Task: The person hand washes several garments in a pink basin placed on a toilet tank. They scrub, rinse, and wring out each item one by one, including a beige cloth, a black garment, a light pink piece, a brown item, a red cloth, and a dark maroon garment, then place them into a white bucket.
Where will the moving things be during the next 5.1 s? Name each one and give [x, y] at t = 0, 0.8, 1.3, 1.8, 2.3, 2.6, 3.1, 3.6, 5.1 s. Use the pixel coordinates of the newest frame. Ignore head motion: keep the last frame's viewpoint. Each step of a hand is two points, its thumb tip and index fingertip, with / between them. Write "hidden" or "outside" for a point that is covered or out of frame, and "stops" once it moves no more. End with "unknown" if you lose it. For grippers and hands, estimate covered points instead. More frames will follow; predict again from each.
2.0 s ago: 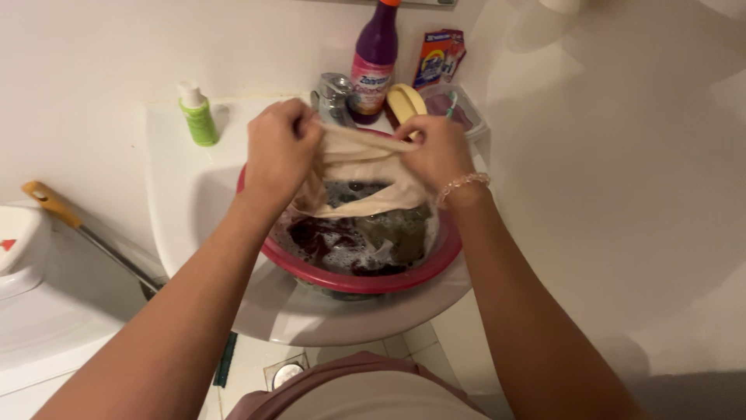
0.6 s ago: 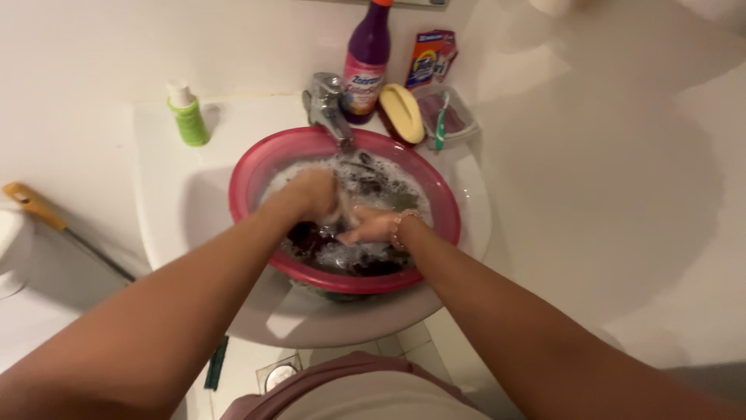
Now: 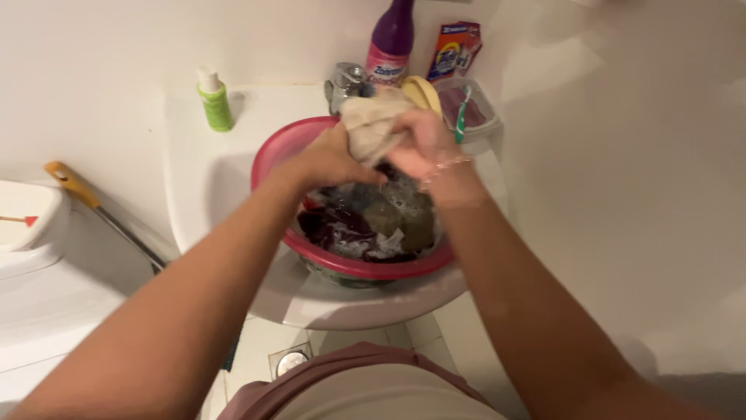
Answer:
beige cloth garment: [373, 126] [354, 154] [351, 177] [372, 135] [356, 135] [339, 148] [49, 287] outside outside
left hand: [380, 176]/[362, 129] [325, 108]/[367, 129] [378, 188]/[363, 184] [367, 138]/[372, 105] [332, 139]/[331, 96] [263, 171]/[264, 138] [32, 386]/[12, 372] outside [244, 175]/[249, 143]
right hand: [392, 121]/[374, 85] [355, 159]/[349, 139] [357, 160]/[350, 150] [351, 151]/[375, 145] [348, 161]/[358, 162] [333, 158]/[336, 160] [50, 278]/[65, 287] [10, 415]/[27, 390] [369, 171]/[373, 163]

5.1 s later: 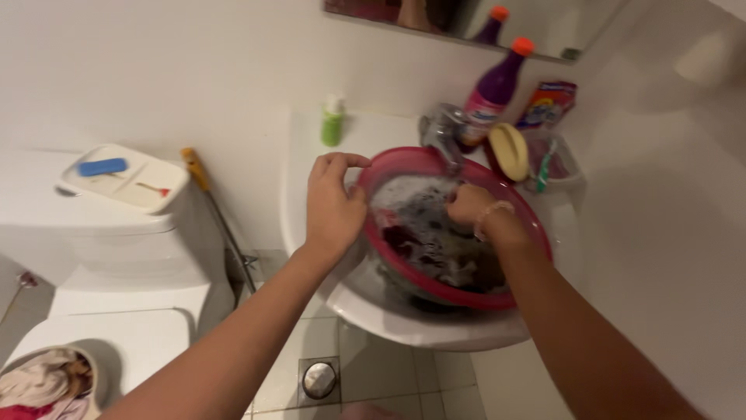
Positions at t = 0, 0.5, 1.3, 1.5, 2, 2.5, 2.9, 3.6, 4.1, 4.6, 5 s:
dark brown underwear: hidden [468, 191] [455, 177] [459, 166] [456, 174] [476, 161] [484, 188] [445, 201] [475, 187] [482, 180] [446, 221]
left hand: [351, 189]/[363, 164] [450, 202]/[442, 171] [423, 145]/[422, 140] [409, 120]/[407, 125] [475, 97]/[480, 108] [462, 137]/[468, 109] [493, 132]/[493, 147] [428, 163]/[424, 174] [493, 164]/[482, 175] [475, 140]/[475, 155] [408, 218]/[407, 203]
right hand: [442, 207]/[446, 200] [481, 189]/[463, 167] [570, 143]/[564, 134] [588, 161]/[597, 140] [495, 177]/[486, 161] [565, 119]/[565, 151] [572, 103]/[565, 122] [518, 187]/[495, 176] [524, 160]/[499, 157] [544, 159]/[515, 158] [477, 203]/[478, 194]

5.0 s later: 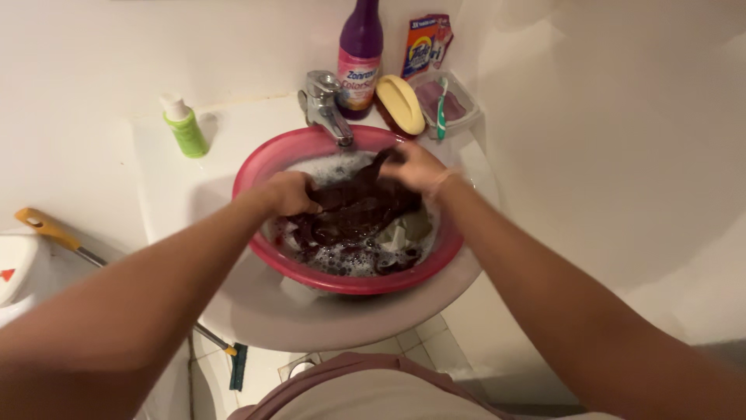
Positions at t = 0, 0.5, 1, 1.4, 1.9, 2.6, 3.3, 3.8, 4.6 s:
dark brown underwear: [356, 201] [359, 193] [363, 153] [359, 156] [328, 227] [343, 204] [378, 119] [363, 144] [316, 168]
left hand: [315, 211]/[311, 195] [355, 182]/[357, 171] [351, 168]/[357, 155] [319, 119]/[332, 135] [327, 137]/[355, 145] [335, 152]/[333, 163] [405, 66]/[411, 53] [361, 185]/[324, 136] [287, 120]/[345, 136]
right hand: [378, 173]/[379, 161] [375, 148]/[358, 148] [397, 86]/[381, 92] [396, 113]/[385, 116] [304, 141]/[324, 160] [358, 159]/[366, 148] [346, 193]/[334, 186] [381, 126]/[369, 108] [319, 162]/[298, 137]

